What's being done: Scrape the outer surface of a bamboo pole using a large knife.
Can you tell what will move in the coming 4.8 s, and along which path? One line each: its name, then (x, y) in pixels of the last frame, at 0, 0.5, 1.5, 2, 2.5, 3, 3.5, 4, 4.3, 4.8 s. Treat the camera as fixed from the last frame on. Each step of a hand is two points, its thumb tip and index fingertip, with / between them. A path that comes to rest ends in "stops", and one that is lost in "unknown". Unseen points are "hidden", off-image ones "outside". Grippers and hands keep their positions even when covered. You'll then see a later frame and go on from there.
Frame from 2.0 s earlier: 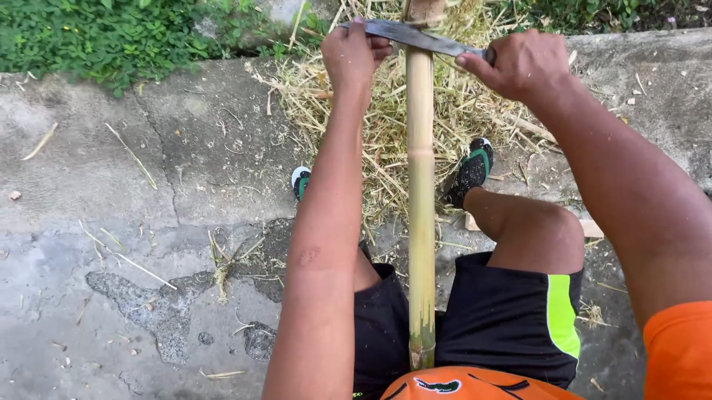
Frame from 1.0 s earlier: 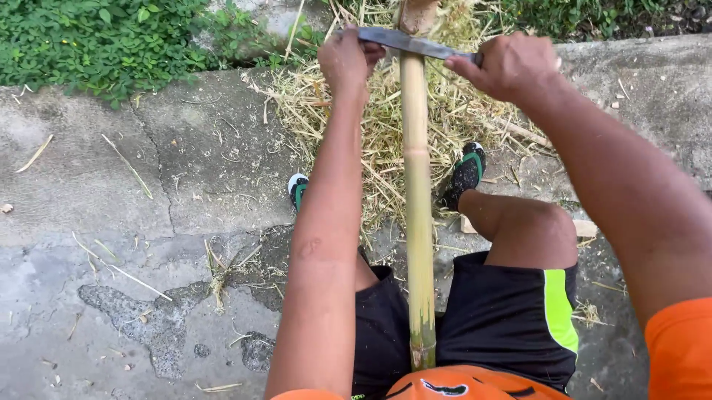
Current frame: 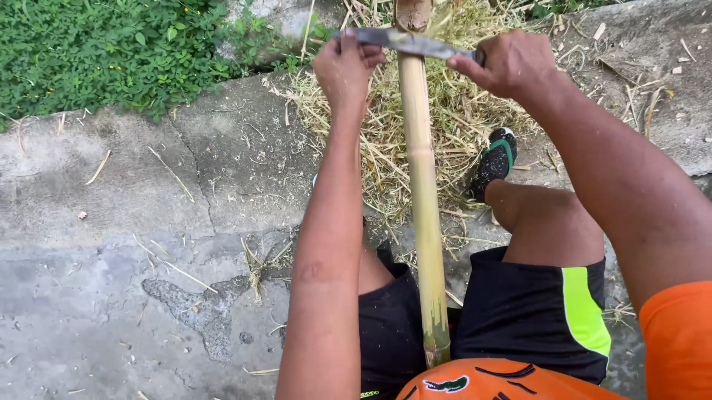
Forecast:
bamboo pole: (424, 198) (430, 200) (422, 186) (422, 186) (422, 186) (422, 186) (422, 186) (421, 190) (415, 185) (412, 184)
large steel knife: (421, 46) (430, 54) (427, 113) (418, 87) (414, 68) (423, 99) (416, 55) (411, 79) (412, 114) (422, 84)
left hand: (348, 34)/(366, 36) (457, 186)/(423, 174) (359, 108)/(374, 109) (354, 100)/(365, 98) (341, 64)/(358, 63) (361, 111)/(377, 110) (351, 59)/(367, 60) (436, 171)/(393, 152) (431, 201)/(420, 195) (431, 204)/(423, 194)
right hand: (449, 67)/(492, 79) (456, 82)/(478, 114) (452, 133)/(502, 138) (454, 114)/(510, 122) (441, 85)/(495, 95) (455, 114)/(520, 121) (446, 70)/(501, 79) (440, 99)/(473, 118) (436, 144)/(484, 149) (452, 113)/(498, 119)

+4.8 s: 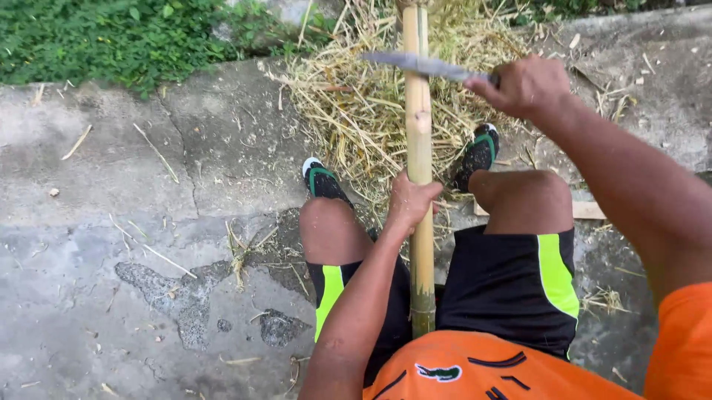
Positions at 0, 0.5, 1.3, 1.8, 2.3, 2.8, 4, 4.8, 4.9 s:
large steel knife: (436, 69) (441, 93) (444, 73) (444, 106) (432, 22) (437, 98) (431, 76) (436, 86) (433, 59)
left hand: (440, 189)/(431, 179) (443, 191)/(432, 180) (441, 188)/(438, 181) (375, 89)/(390, 96) (361, 3)/(377, 12) (373, 89)/(390, 95) (373, 58)/(388, 64) (371, 84)/(388, 86) (363, 59)/(381, 61)
right hand: (464, 100)/(508, 109) (470, 98)/(511, 100) (477, 90)/(519, 107) (472, 123)/(516, 133) (462, 39)/(501, 53) (471, 111)/(514, 118) (455, 98)/(490, 108) (467, 99)/(515, 108) (468, 75)/(518, 84)

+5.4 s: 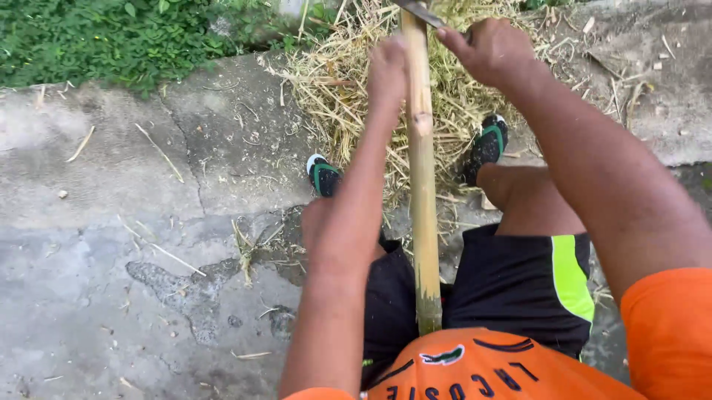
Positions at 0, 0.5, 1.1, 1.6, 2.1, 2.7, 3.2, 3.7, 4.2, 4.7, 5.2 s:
bamboo pole: (423, 169) (433, 206) (433, 261) (429, 300) (447, 274) (440, 264) (440, 267) (442, 256) (433, 270) (238, 215) (422, 330)
large steel knife: (423, 14) (469, 60) (477, 91) (506, 134) (593, 106) (485, 155) (484, 133) (471, 139) (421, 230) (550, 134) (532, 164)
left hand: (393, 39)/(397, 46) (444, 238)/(433, 228) (419, 290)/(419, 282) (412, 343)/(403, 333) (418, 319)/(402, 302) (418, 310)/(399, 287) (421, 317)/(405, 293) (420, 317)/(406, 301) (418, 325)/(414, 313) (404, 251)/(381, 216) (428, 319)/(395, 307)
right hand: (445, 39)/(477, 68) (486, 118)/(516, 140) (495, 134)/(514, 153) (521, 169)/(533, 182) (592, 153)/(582, 180) (496, 208)/(509, 203) (499, 184)/(505, 196) (515, 169)/(521, 189) (467, 242)/(487, 225) (546, 188)/(536, 213) (528, 221)/(519, 244)

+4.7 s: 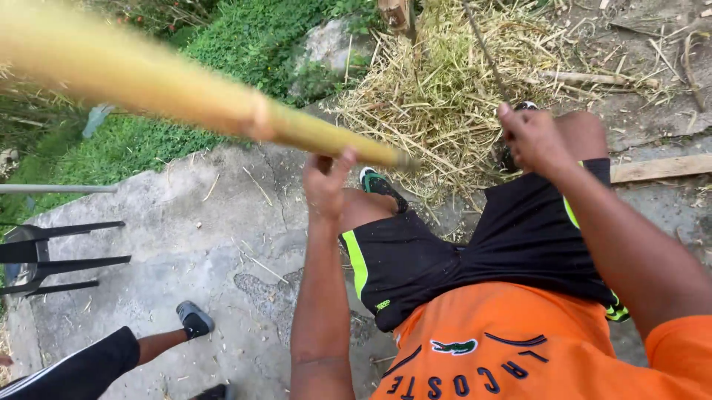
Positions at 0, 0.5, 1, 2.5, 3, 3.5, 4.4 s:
bamboo pole: (222, 106) (347, 178) (369, 178) (415, 149) stops
large steel knife: (489, 61) (491, 95) (482, 129) (431, 148) (419, 126) (404, 96) (400, 90)
left hand: (354, 151)/(337, 132) (364, 184)/(333, 172) (396, 198)/(364, 191) (382, 142)/(391, 150) (370, 123)/(384, 127) (357, 98)/(367, 99) (353, 99)/(365, 99)
right hand: (503, 108)/(510, 139) (504, 147)/(510, 177) (494, 160)/(503, 187) (459, 157)/(491, 158) (442, 130)/(475, 130) (431, 103)/(471, 103) (424, 92)/(468, 88)

